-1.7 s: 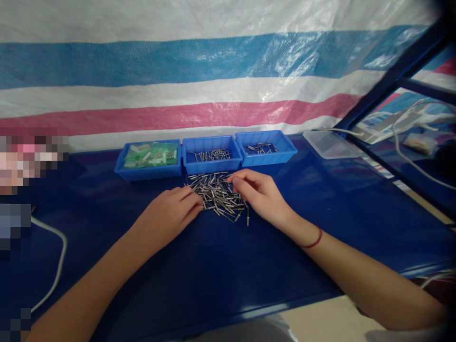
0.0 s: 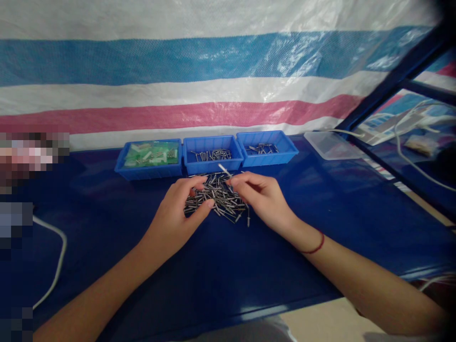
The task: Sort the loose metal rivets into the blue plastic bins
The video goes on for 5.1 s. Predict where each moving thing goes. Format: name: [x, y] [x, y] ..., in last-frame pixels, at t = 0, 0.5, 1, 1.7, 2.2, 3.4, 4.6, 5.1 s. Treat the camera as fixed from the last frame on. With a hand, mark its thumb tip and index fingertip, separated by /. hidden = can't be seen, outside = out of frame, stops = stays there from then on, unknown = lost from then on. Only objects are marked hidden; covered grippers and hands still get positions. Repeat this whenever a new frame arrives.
silver metal rivet: hidden hidden [214, 198] [219, 204] [219, 207] hidden hidden hidden
left hand: [209, 202]/[207, 184] [208, 212]/[209, 211] [212, 204]/[213, 202] [220, 212]/[220, 214] [222, 213]/[219, 214] [213, 219]/[206, 216] [206, 201]/[206, 206] [213, 205]/[219, 205]
right hand: [231, 182]/[228, 187] [258, 157]/[253, 159] [216, 215]/[216, 213] [222, 206]/[225, 208] [224, 208]/[224, 209] [248, 168]/[245, 167] [221, 200]/[225, 196] [220, 205]/[219, 203]

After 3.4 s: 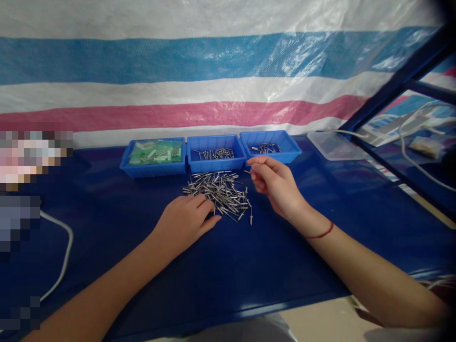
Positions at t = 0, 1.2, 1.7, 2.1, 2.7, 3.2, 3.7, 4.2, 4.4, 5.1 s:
silver metal rivet: hidden hidden [221, 198] [220, 198] [261, 141] hidden hidden hidden hidden hidden
left hand: [216, 216]/[209, 214] [209, 198]/[209, 204] [217, 202]/[222, 202] [217, 203]/[219, 202] [199, 195]/[197, 192] [202, 218]/[200, 221] [211, 195]/[211, 201] [222, 207]/[223, 208] [223, 208]/[222, 211] [218, 207]/[217, 206]
right hand: [251, 167]/[249, 165] [224, 197]/[228, 194] [224, 202]/[223, 201] [225, 202]/[220, 199] [262, 151]/[255, 154] [243, 170]/[237, 178] [220, 209]/[218, 212] [222, 202]/[224, 205] stops

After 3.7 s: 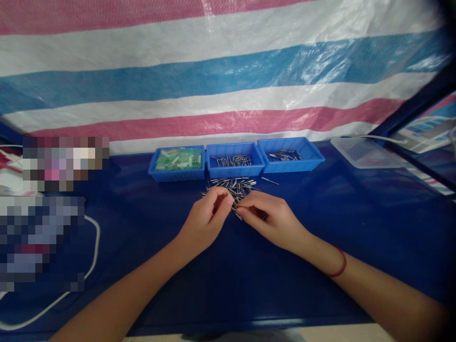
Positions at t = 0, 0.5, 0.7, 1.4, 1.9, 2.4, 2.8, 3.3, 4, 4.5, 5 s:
left hand: [232, 199]/[232, 205] [243, 212]/[242, 213] [243, 212]/[242, 216] [238, 211]/[236, 210] [239, 219]/[244, 207] [235, 218]/[240, 216] [237, 214]/[237, 214] [241, 223]/[239, 222] [233, 202]/[235, 205] [236, 207]/[238, 207] [235, 207]/[234, 205]
right hand: [240, 213]/[238, 216] [242, 206]/[244, 210] [243, 207]/[243, 210] [245, 208]/[242, 210] [293, 152]/[281, 160] [264, 177]/[256, 184] [248, 201]/[246, 209] [247, 207]/[249, 217] [245, 208]/[240, 202] [245, 205]/[244, 204] [245, 207]/[238, 205]

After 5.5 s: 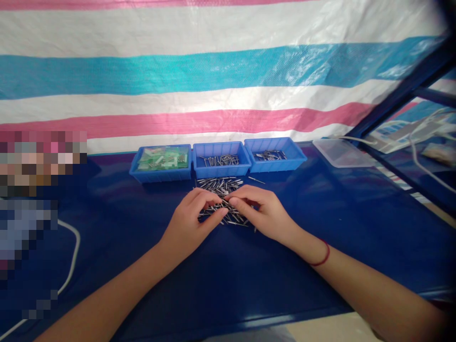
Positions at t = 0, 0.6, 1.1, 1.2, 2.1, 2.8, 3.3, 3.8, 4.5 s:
silver metal rivet: hidden hidden hidden hidden hidden [225, 205] [230, 214] [228, 210] [266, 150]
left hand: [222, 210]/[220, 205] [218, 218]/[219, 218] [221, 220]/[219, 217] [222, 219]/[220, 217] [213, 199]/[215, 201] [228, 210]/[226, 220] [232, 218]/[231, 230] [231, 215]/[231, 213] [224, 215]/[228, 203]
right hand: [231, 201]/[226, 204] [261, 164]/[248, 175] [237, 193]/[235, 204] [237, 194]/[234, 204] [220, 224]/[215, 222] [229, 209]/[224, 206] [232, 206]/[229, 210] [237, 212]/[232, 212] [268, 161]/[261, 165]

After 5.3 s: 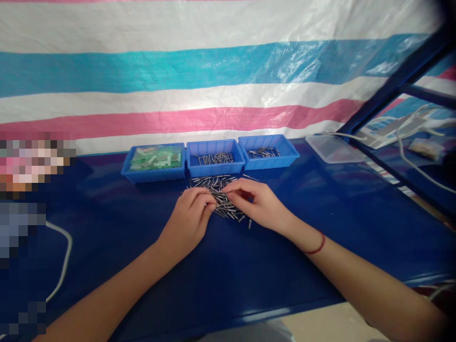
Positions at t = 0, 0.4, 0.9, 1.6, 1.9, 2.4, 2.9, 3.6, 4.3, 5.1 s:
silver metal rivet: hidden [216, 201] [217, 205] [239, 163] hidden hidden hidden hidden hidden hidden
left hand: [214, 206]/[216, 207] [212, 204]/[216, 207] [220, 211]/[223, 209] [214, 206]/[217, 199] [207, 207]/[214, 204] [216, 209]/[215, 209] [211, 203]/[212, 202] [213, 203]/[214, 203] [216, 207]/[218, 207] [211, 219]/[201, 186]
right hand: [229, 195]/[223, 194] [225, 206]/[219, 204] [225, 212]/[218, 208] [242, 175]/[237, 177] [274, 147]/[263, 150] [238, 180]/[231, 185] [223, 210]/[220, 211] [222, 209]/[221, 212] [227, 205]/[230, 209] [239, 178]/[239, 180]

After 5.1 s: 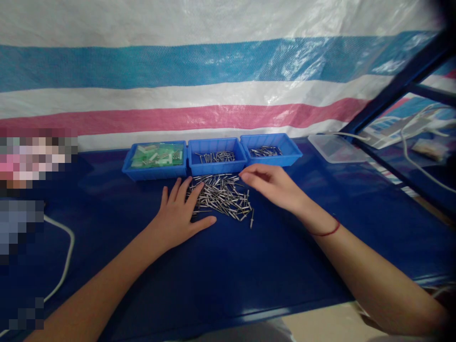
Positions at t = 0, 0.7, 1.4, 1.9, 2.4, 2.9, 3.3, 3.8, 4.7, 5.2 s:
silver metal rivet: [251, 178] [250, 179] [223, 201] [220, 204] [252, 155] hidden hidden hidden hidden hidden
left hand: [212, 218]/[202, 184] [222, 220]/[219, 190] [220, 210]/[224, 207] [223, 210]/[224, 207] [223, 212]/[225, 197] [250, 250]/[259, 232] [239, 236]/[245, 236] [223, 206]/[221, 200] [222, 208]/[220, 204] [224, 219]/[228, 210]
right hand: [241, 177]/[241, 179] [254, 180]/[255, 183] [227, 209]/[226, 204] [227, 210]/[224, 209] [256, 164]/[248, 167] [261, 159]/[258, 156] [256, 167]/[251, 168] [228, 208]/[223, 202] [231, 204]/[222, 206] [253, 170]/[251, 177]

